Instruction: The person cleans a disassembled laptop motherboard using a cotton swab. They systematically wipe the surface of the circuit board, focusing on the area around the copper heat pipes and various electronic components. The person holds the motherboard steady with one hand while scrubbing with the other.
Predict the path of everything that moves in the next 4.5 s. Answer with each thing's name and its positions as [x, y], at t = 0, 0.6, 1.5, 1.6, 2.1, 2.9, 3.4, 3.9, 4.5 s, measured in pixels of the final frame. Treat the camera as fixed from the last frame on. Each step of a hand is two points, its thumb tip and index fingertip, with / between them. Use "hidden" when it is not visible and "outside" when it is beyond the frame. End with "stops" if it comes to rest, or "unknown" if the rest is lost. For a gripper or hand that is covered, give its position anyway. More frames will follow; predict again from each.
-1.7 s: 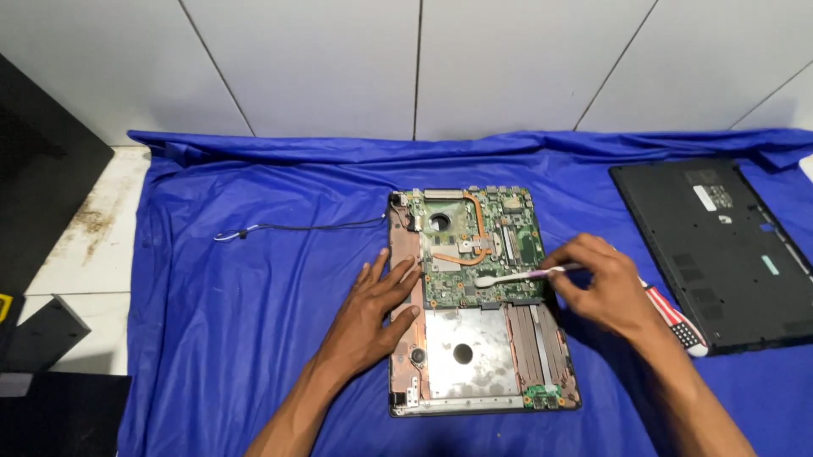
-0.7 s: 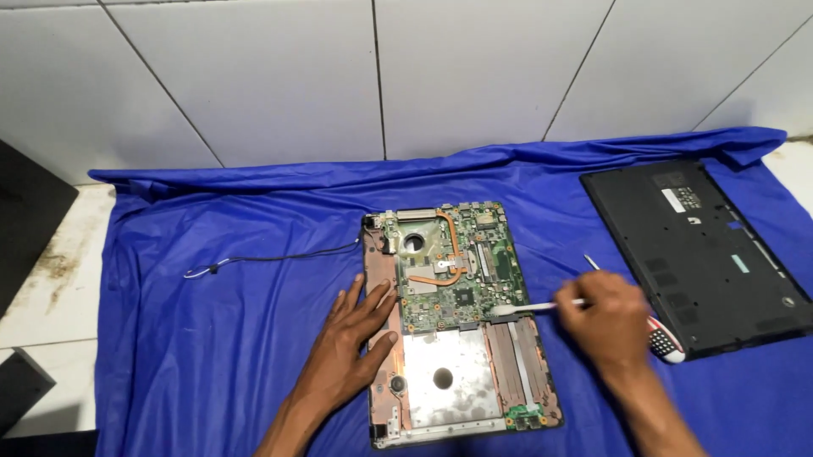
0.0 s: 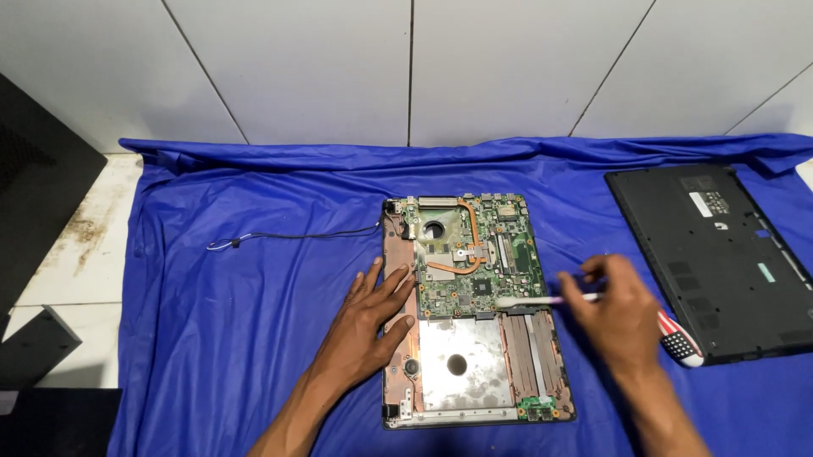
white and purple toothbrush: [550, 300] [535, 300] [554, 287] [564, 282] [577, 297] [551, 269] [527, 293] [494, 304] [452, 335]
right hand: [563, 277]/[587, 271] [551, 275]/[568, 276] [585, 264]/[585, 263] [598, 258]/[597, 257] [606, 278]/[608, 271] [589, 251]/[589, 245] [551, 267]/[551, 261] [510, 301]/[514, 278] [447, 385]/[458, 338]

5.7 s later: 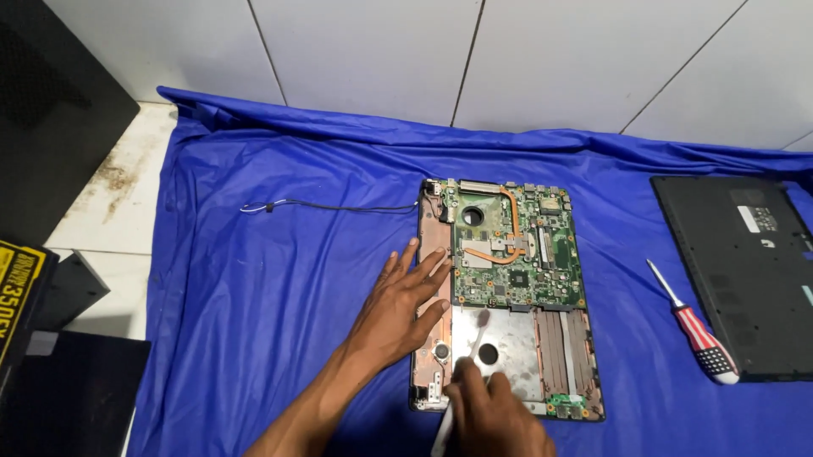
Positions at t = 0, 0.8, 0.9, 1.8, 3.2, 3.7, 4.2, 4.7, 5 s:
white and purple toothbrush: [465, 372] [491, 336] [492, 326] [468, 331] [534, 333] [559, 302] [590, 259] [564, 276] [564, 278]
right hand: [442, 393]/[462, 377] [520, 390]/[513, 353] [516, 387]/[509, 345] [456, 367]/[475, 356] [539, 389]/[545, 366] [584, 317]/[578, 307] [598, 256]/[623, 265] [563, 283]/[595, 284] [569, 284]/[599, 288]

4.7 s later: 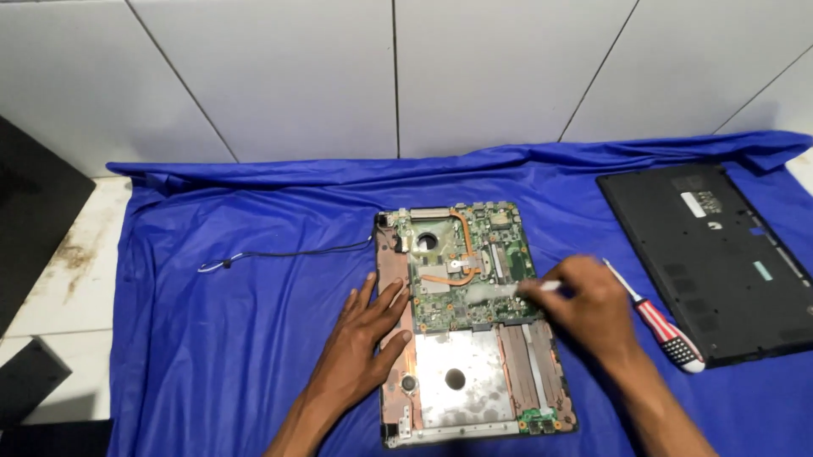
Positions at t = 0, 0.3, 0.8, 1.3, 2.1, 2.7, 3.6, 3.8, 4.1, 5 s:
white and purple toothbrush: [521, 288] [520, 290] [573, 300] [565, 286] [546, 280] [518, 273] [519, 235] [488, 254] [491, 258] [482, 256]
right hand: [520, 295]/[551, 292] [525, 296]/[554, 296] [604, 276]/[620, 298] [597, 263]/[610, 291] [558, 284]/[569, 285] [544, 309]/[525, 278] [547, 246]/[527, 237] [513, 255]/[509, 248] [520, 262]/[516, 260] [512, 277]/[497, 256]

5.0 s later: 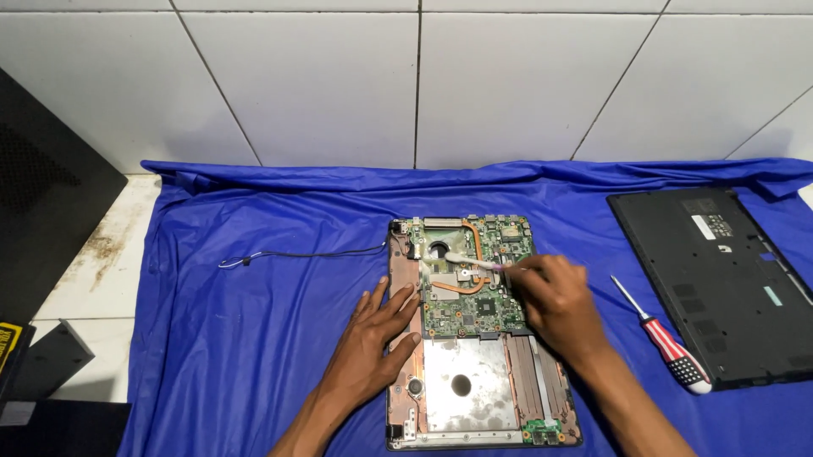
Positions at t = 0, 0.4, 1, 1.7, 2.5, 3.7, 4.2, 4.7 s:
white and purple toothbrush: [493, 267] [463, 287] [461, 290] [450, 299] [454, 299] [502, 256] [543, 252] [542, 266]
left hand: [417, 336]/[419, 296] [416, 335]/[419, 296] [418, 335]/[415, 290] [418, 334]/[406, 279] [418, 335]/[408, 281] stops
right hand: [521, 289]/[507, 268] [500, 296]/[481, 291] [482, 309]/[477, 289] [459, 322]/[461, 306] [457, 317]/[460, 305] [535, 283]/[519, 263] [577, 267]/[560, 252] [566, 269]/[565, 269]

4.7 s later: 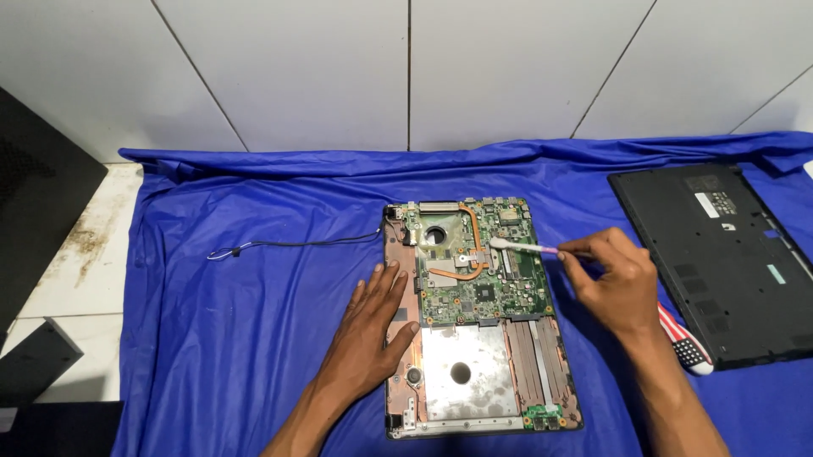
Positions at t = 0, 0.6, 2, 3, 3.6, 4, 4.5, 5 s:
white and purple toothbrush: [541, 249] [554, 230] [554, 215] [524, 216] [528, 222] [572, 257] [556, 275] [547, 287]
right hand: [566, 252]/[564, 252] [579, 245]/[571, 233] [593, 245]/[569, 219] [571, 243]/[540, 218] [543, 257]/[541, 230] [598, 277]/[580, 259] [580, 285]/[563, 277] [573, 287]/[566, 285]

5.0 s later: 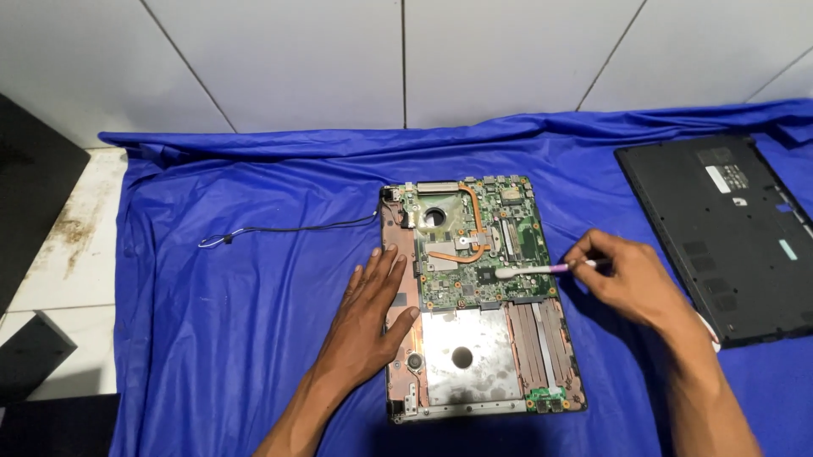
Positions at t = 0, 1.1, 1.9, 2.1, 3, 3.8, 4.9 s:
white and purple toothbrush: [551, 268] [563, 282] [577, 266] [561, 261] [543, 263] [493, 304] [592, 268]
left hand: [414, 310]/[404, 257] [414, 310]/[405, 258] [415, 310]/[406, 257] [416, 310]/[405, 257] [416, 309]/[405, 258] [417, 311]/[406, 258] [395, 288]/[399, 259]
right hand: [578, 268]/[570, 266] [568, 276]/[589, 279] [593, 236]/[612, 251] [582, 233]/[599, 248] [560, 238]/[580, 258] [502, 279]/[517, 277] [621, 252]/[627, 280]

